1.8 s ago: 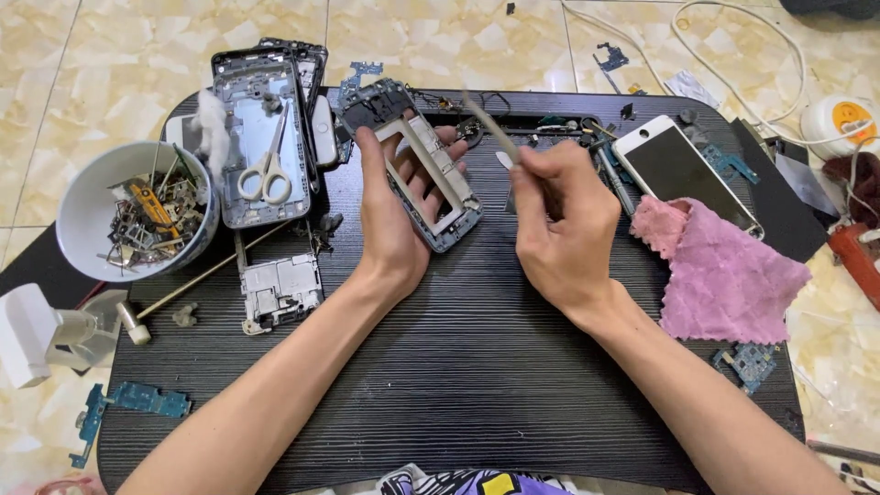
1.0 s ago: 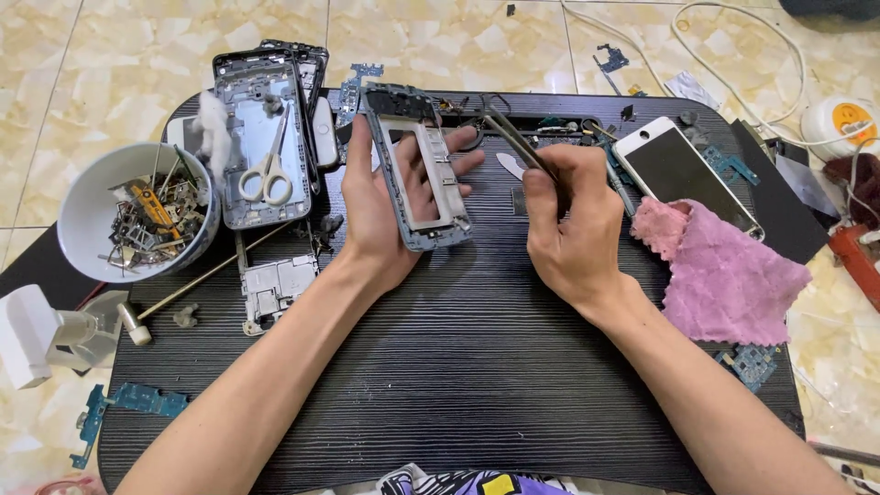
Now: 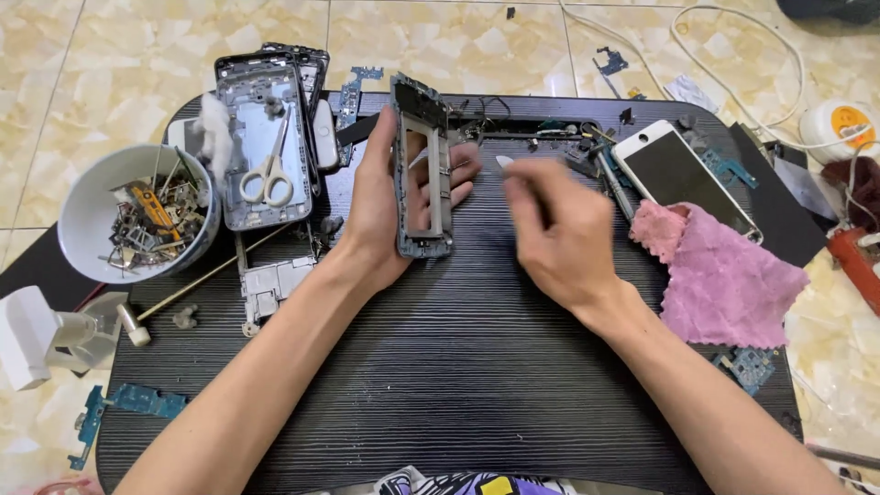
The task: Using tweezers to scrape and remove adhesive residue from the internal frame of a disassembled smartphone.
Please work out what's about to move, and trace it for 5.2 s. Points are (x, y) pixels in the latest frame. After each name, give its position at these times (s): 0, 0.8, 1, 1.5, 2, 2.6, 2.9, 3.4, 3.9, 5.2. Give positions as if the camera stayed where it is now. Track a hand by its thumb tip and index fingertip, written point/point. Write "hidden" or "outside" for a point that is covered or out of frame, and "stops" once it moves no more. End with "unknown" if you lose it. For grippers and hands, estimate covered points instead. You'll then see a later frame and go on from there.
gray smartphone internal frame: (421, 168) (444, 178) (447, 179) (439, 176) (445, 183) (452, 182) (454, 179) (458, 183) (460, 185) (443, 181)
metal tweezers: hidden (505, 181) (507, 187) (532, 168) (516, 172) (544, 164) (562, 159) (568, 163) (570, 162) (540, 199)
left hand: (383, 111)/(458, 126) (457, 160)/(460, 138) (455, 160)/(465, 138) (452, 147)/(458, 137) (475, 167)/(456, 141) (470, 161)/(463, 148) (465, 145)/(462, 142) (471, 150)/(464, 145) (469, 151)/(463, 148) (450, 154)/(452, 142)
right hand: (511, 184)/(507, 170) (519, 174)/(503, 162) (530, 184)/(504, 168) (529, 172)/(543, 155) (513, 167)/(508, 149) (515, 157)/(507, 150) (535, 146)/(523, 143) (513, 161)/(526, 155) (510, 162)/(521, 158) (483, 181)/(506, 176)

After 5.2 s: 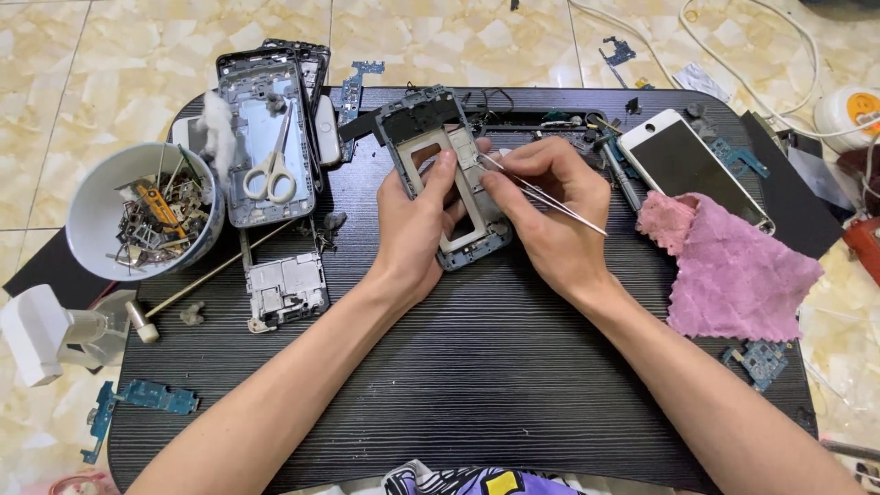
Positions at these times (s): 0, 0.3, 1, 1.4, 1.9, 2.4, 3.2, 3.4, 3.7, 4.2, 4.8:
right hand: (484, 176)/(507, 171) (484, 175)/(497, 168) (484, 159)/(496, 156) (484, 156)/(496, 157) (481, 162)/(495, 168) (487, 162)/(500, 167) (478, 167)/(492, 171) (485, 166)/(498, 172) stops

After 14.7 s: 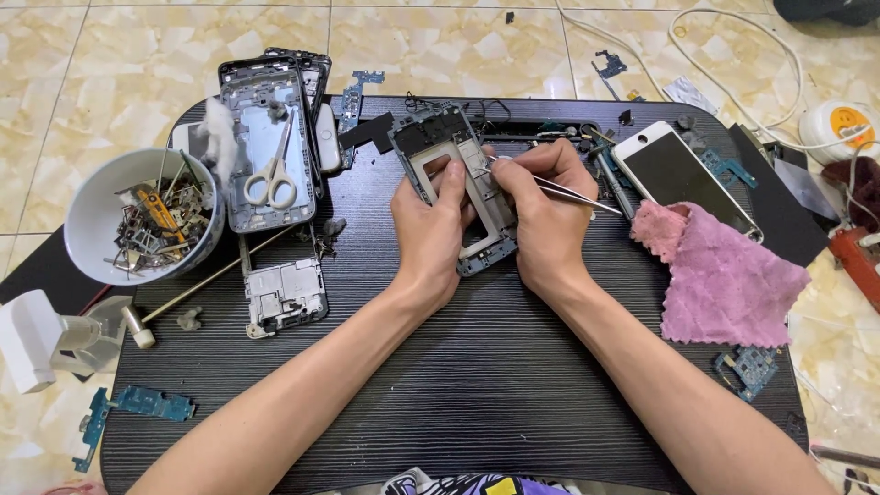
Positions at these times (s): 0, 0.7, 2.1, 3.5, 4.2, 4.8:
metal tweezers: (551, 186) (546, 192) (550, 188) (545, 193) (580, 175) (580, 172)
left hand: (457, 164)/(452, 156) (458, 160)/(452, 153) (459, 157)/(453, 151) (454, 160)/(448, 154) (477, 179)/(476, 139) (474, 180)/(473, 130)
right hand: (499, 164)/(516, 175) (492, 166)/(512, 174) (497, 163)/(514, 172) (497, 163)/(515, 171) (516, 167)/(539, 160) (519, 170)/(541, 165)

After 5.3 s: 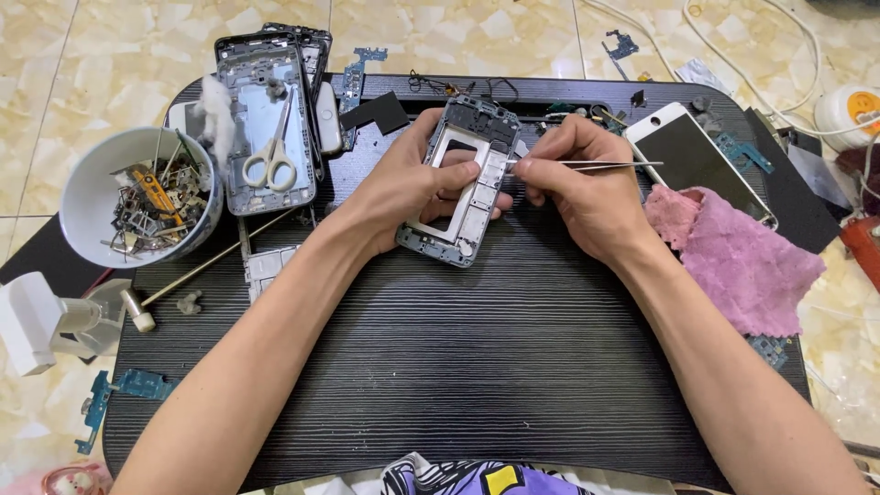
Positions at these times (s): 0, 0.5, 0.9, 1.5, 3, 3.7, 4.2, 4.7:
metal tweezers: (583, 165) (582, 166) (583, 162) (584, 165) (590, 165) (550, 174) (543, 167) (540, 166)
left hand: (474, 170)/(473, 121) (474, 170)/(475, 124) (475, 170)/(476, 125) (475, 172)/(477, 129) (479, 170)/(468, 124) (466, 153)/(448, 125) (473, 150)/(462, 132) (472, 156)/(461, 139)
right hand: (518, 167)/(545, 163) (520, 164)/(546, 162) (519, 162)/(545, 163) (520, 164)/(551, 163) (531, 155)/(557, 153) (504, 161)/(520, 149) (497, 149)/(512, 138) (494, 147)/(507, 138)

